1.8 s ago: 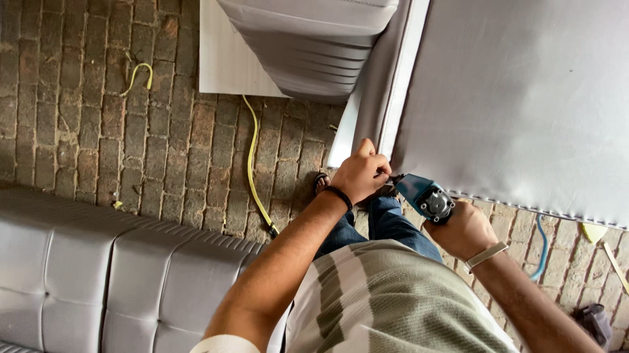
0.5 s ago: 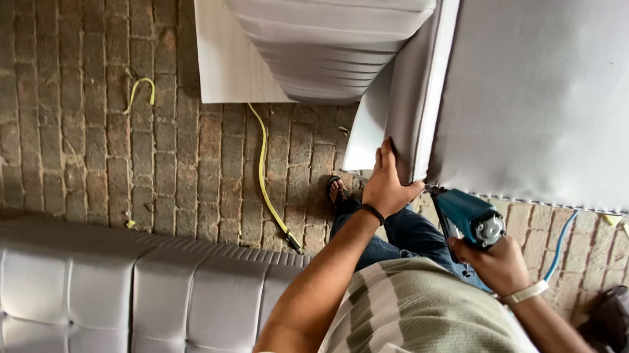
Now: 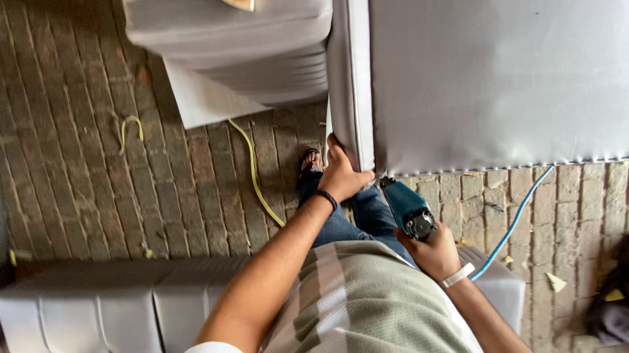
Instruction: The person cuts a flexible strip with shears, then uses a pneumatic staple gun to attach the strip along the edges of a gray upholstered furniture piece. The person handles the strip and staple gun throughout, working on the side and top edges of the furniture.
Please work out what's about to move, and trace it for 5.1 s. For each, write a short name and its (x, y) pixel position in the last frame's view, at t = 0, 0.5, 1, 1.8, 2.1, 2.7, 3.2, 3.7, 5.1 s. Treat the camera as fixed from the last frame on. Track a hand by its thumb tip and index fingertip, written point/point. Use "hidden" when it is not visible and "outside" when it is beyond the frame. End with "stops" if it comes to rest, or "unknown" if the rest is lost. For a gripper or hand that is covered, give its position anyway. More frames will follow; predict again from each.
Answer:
blue pneumatic staple gun: (408, 209) (388, 216) (368, 220) (372, 216) (369, 217) (372, 216) (464, 169) (488, 110) (484, 106)
left hand: (372, 178)/(326, 138) (372, 181)/(329, 142) (365, 185)/(342, 165) (362, 181)/(338, 163) (362, 180)/(333, 155) (359, 173)/(334, 143) (377, 177)/(389, 168) (378, 176)/(376, 172) (379, 177)/(378, 172)
right hand: (399, 239)/(407, 233) (376, 236)/(388, 221) (362, 243)/(380, 219) (369, 244)/(384, 219) (363, 239)/(381, 215) (367, 239)/(386, 215) (441, 187)/(470, 154) (459, 132)/(474, 98) (461, 133)/(475, 97)

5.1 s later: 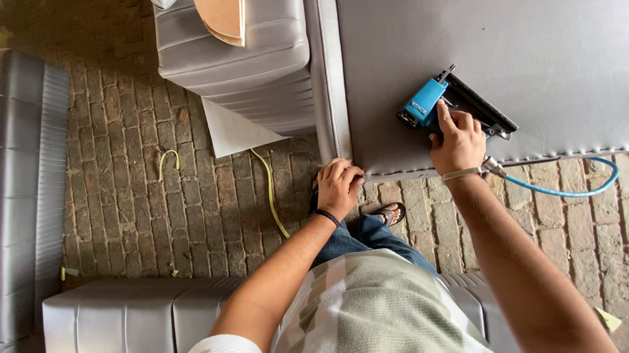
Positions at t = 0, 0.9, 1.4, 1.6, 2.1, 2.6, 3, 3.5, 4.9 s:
blue pneumatic staple gun: (450, 110) (450, 110) (449, 118) (452, 121) (457, 121) (554, 116) (580, 94) outside hidden
left hand: (361, 180)/(359, 174) (364, 175)/(360, 175) (378, 153)/(382, 147) (380, 151)/(384, 147) (404, 132)/(408, 127) (525, 157)/(537, 112) (575, 145)/(586, 94) outside outside
right hand: (434, 136)/(439, 102) (433, 137)/(438, 103) (439, 147)/(443, 112) (442, 150)/(446, 116) (457, 151)/(460, 117) (574, 131)/(548, 109) (594, 110)/(582, 103) outside outside

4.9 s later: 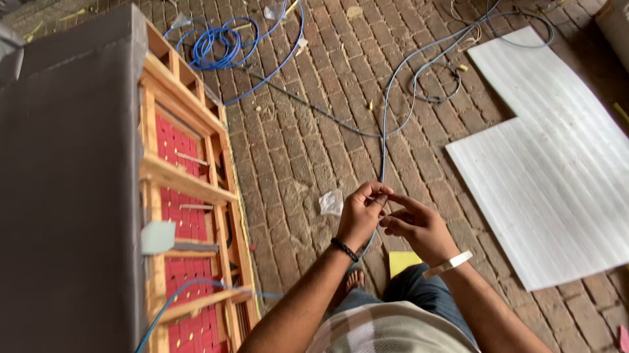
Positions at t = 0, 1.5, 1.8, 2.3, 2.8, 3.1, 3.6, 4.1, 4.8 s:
left hand: (386, 194)/(390, 193) outside outside outside outside outside outside outside outside
right hand: (388, 220)/(387, 196) outside outside outside outside outside outside outside outside

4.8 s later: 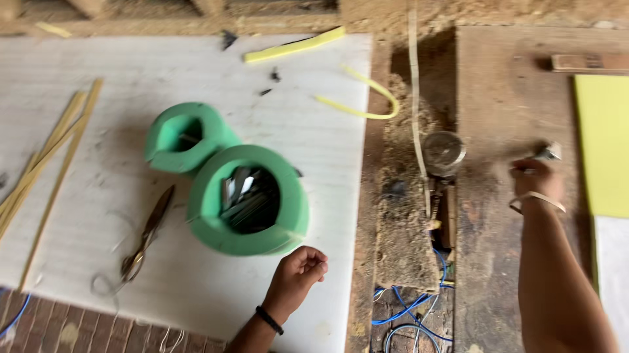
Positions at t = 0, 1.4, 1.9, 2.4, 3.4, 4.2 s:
black-handled utility knife: (541, 159) outside outside outside outside outside
left hand: (325, 265)/(324, 264) outside outside outside outside outside
right hand: (512, 175)/(513, 170) outside outside outside outside outside

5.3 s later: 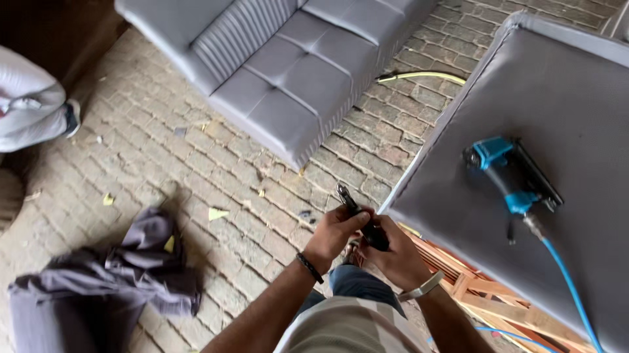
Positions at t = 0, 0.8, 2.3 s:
black-handled utility knife: (362, 218) (395, 52) outside
left hand: (363, 215)/(370, 212) (400, 47)/(406, 55) outside
right hand: (359, 246)/(362, 222) (376, 53)/(393, 54) (403, 97)/(405, 103)

